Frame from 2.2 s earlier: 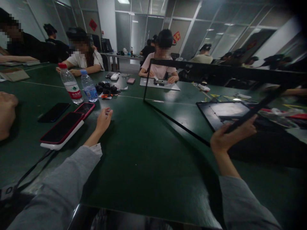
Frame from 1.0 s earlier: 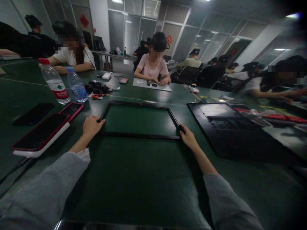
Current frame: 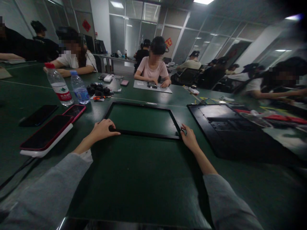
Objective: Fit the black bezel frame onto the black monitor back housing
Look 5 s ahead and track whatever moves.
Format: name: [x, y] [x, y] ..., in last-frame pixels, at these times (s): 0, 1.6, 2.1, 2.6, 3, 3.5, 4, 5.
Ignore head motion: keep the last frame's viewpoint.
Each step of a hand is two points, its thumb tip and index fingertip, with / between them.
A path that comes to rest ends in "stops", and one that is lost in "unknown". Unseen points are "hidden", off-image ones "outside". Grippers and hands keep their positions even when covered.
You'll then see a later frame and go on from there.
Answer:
black rectangular bezel frame: [143, 119] [150, 105] [151, 102] [154, 102] [154, 109] [151, 109] [150, 114] [148, 116]
black monitor back housing: [231, 130] [233, 129] [197, 120] [168, 112] [148, 112] [149, 115] stops
left hand: [120, 133]/[114, 130] [119, 124]/[113, 123] [118, 122]/[112, 122] [117, 123]/[111, 121] [118, 125]/[112, 122] [120, 127]/[114, 123] [119, 128]/[118, 124] [109, 120]/[109, 114]
right hand: [181, 131]/[180, 124] [256, 145]/[267, 153] unknown

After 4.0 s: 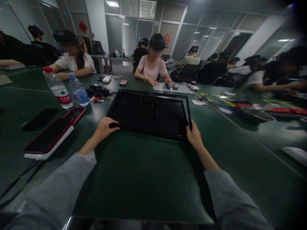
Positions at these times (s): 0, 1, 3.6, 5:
black rectangular bezel frame: [150, 113] [148, 115] [233, 116] [140, 119]
black monitor back housing: [148, 115] [148, 115] [231, 126] [231, 126]
left hand: [119, 128]/[118, 124] [109, 120]/[109, 115] [104, 119]/[101, 120] [104, 121]/[104, 120]
right hand: [186, 126]/[188, 119] [184, 126]/[187, 119] [249, 132]/[274, 134] [179, 128]/[177, 122]

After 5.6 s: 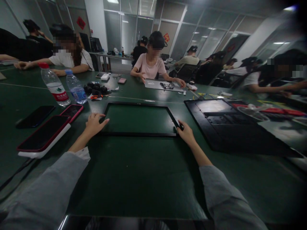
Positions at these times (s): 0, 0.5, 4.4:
black rectangular bezel frame: [140, 119] [140, 118] [145, 103]
black monitor back housing: [228, 125] [228, 125] [190, 113]
left hand: [108, 119]/[104, 117] [118, 134]/[112, 131] [114, 121]/[109, 121]
right hand: [177, 128]/[177, 121] [179, 127]/[177, 121] [190, 127]/[208, 122]

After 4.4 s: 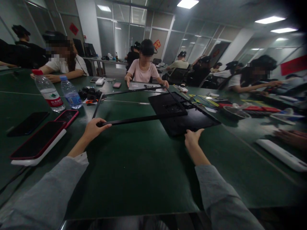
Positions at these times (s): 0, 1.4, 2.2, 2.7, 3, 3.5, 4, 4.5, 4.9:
black rectangular bezel frame: [139, 105] [136, 113] [136, 116] [137, 115] [137, 116] [137, 116] [138, 115] [139, 118] [138, 118]
black monitor back housing: [181, 114] [135, 114] [136, 116] [137, 115] [137, 116] [137, 116] [138, 115] [139, 118] [138, 118]
left hand: [110, 125]/[106, 124] [108, 129]/[104, 127] [100, 121]/[96, 115] [100, 120]/[98, 119] [100, 120]/[97, 121] [98, 120]/[96, 120] [100, 120]/[97, 119] [99, 120]/[98, 121] [99, 120]/[98, 122]
right hand: [182, 126]/[198, 121] [170, 124]/[172, 116] [169, 125]/[171, 119] [172, 125]/[173, 118] [172, 125]/[173, 119] [173, 124]/[174, 118] [172, 123]/[173, 119] [174, 127]/[175, 120] [174, 124]/[176, 119]

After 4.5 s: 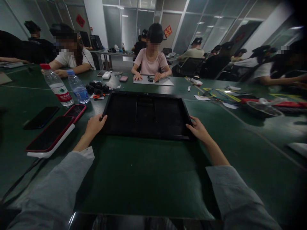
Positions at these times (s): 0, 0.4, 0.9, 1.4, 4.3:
black monitor back housing: [146, 114] [146, 114] [144, 114] [148, 118] [240, 122]

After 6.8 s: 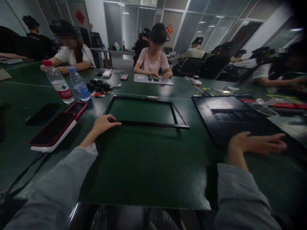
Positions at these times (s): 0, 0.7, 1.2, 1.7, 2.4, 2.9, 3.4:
black rectangular bezel frame: [144, 111] [149, 77] [153, 83] [147, 105] [146, 107] stops
black monitor back housing: [235, 120] [186, 112] [160, 107] [146, 107] stops
left hand: [120, 123]/[114, 122] [114, 110]/[108, 111] [113, 112]/[108, 112] [119, 120]/[114, 117] [120, 122]/[116, 119] [110, 113]/[108, 107] [107, 113]/[105, 110]

